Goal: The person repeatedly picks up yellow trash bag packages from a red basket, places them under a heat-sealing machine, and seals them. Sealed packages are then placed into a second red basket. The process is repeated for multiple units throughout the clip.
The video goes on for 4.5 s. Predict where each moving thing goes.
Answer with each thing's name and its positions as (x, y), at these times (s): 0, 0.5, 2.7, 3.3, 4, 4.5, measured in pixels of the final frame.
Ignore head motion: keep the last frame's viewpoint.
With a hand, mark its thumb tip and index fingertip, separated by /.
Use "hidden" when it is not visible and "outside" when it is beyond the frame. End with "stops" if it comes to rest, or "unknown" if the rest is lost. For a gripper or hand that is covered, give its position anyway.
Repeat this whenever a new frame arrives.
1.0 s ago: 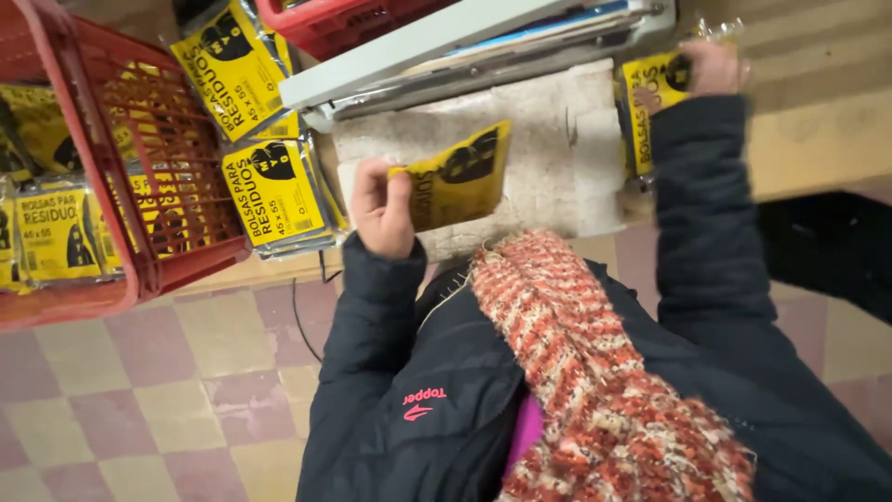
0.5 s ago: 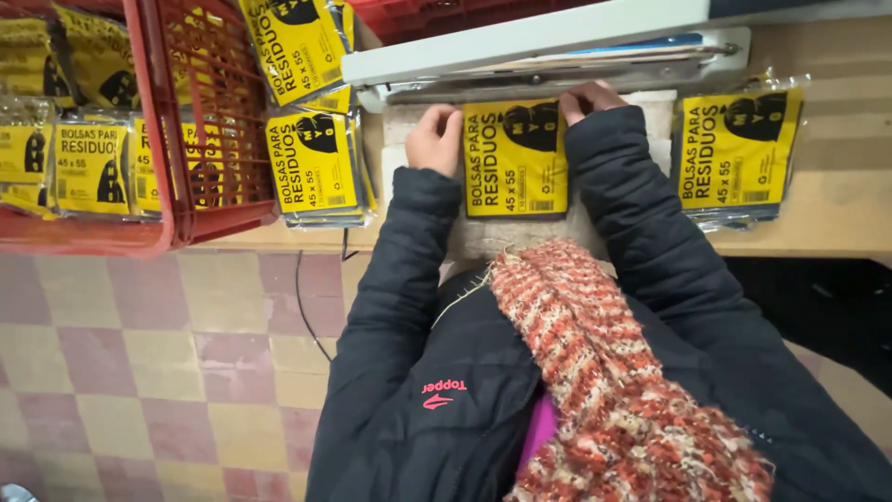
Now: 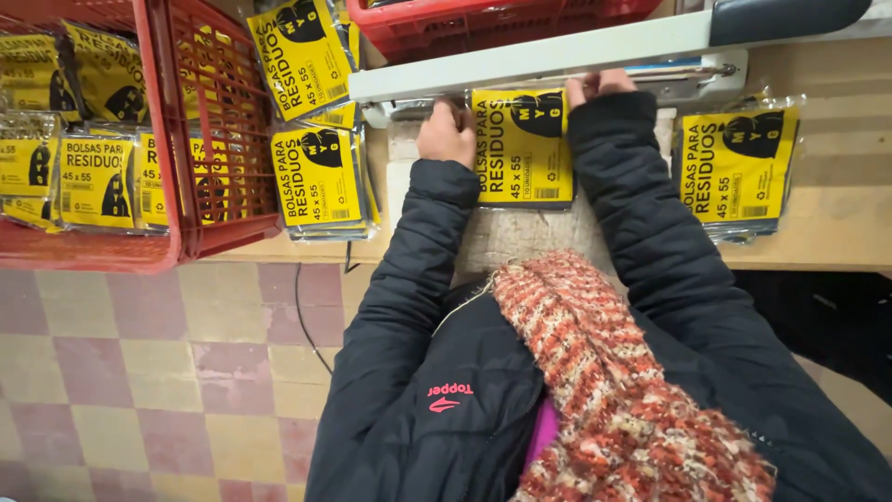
yellow trash bag package: (521, 146) (526, 133) (461, 221) (543, 136) (771, 145) (771, 145)
yellow trash bag package: (300, 59) (300, 59) (320, 203) (399, 171) (527, 164) (514, 178)
white heat sealer arm with dark handle: (571, 53) (560, 54) hidden (546, 9) stops
left hand: (469, 109)/(457, 112) (466, 100)/(457, 108) (331, 193)/(301, 177) (382, 191)/(374, 173) (463, 152)/(457, 141) (453, 141)/(458, 135)
right hand: (574, 81)/(587, 86) (529, 48)/(562, 34) unknown

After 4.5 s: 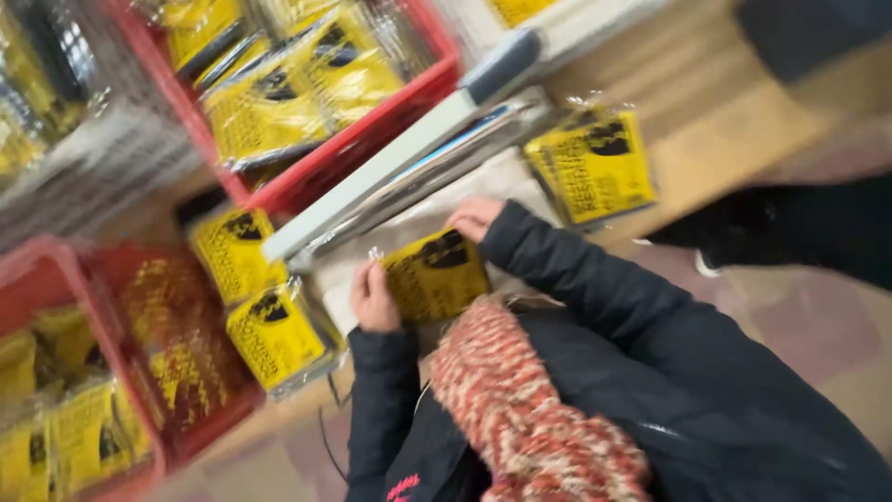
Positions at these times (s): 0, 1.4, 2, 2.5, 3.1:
yellow trash bag package: (435, 275) (427, 231) stops
yellow trash bag package: (237, 252) (237, 252) (268, 250) (255, 250) (223, 242)
white heat sealer arm with dark handle: (397, 153) (414, 170) (413, 170) (417, 171) (422, 157)
left hand: (376, 270)/(379, 264) (372, 227)/(362, 242) (242, 243)/(203, 254) (249, 246)/(217, 261) (206, 245)/(180, 243)
right hand: (455, 226)/(449, 227) (396, 167)/(410, 148) (396, 168)/(411, 152) (397, 171)/(414, 156) (410, 162)/(418, 157)

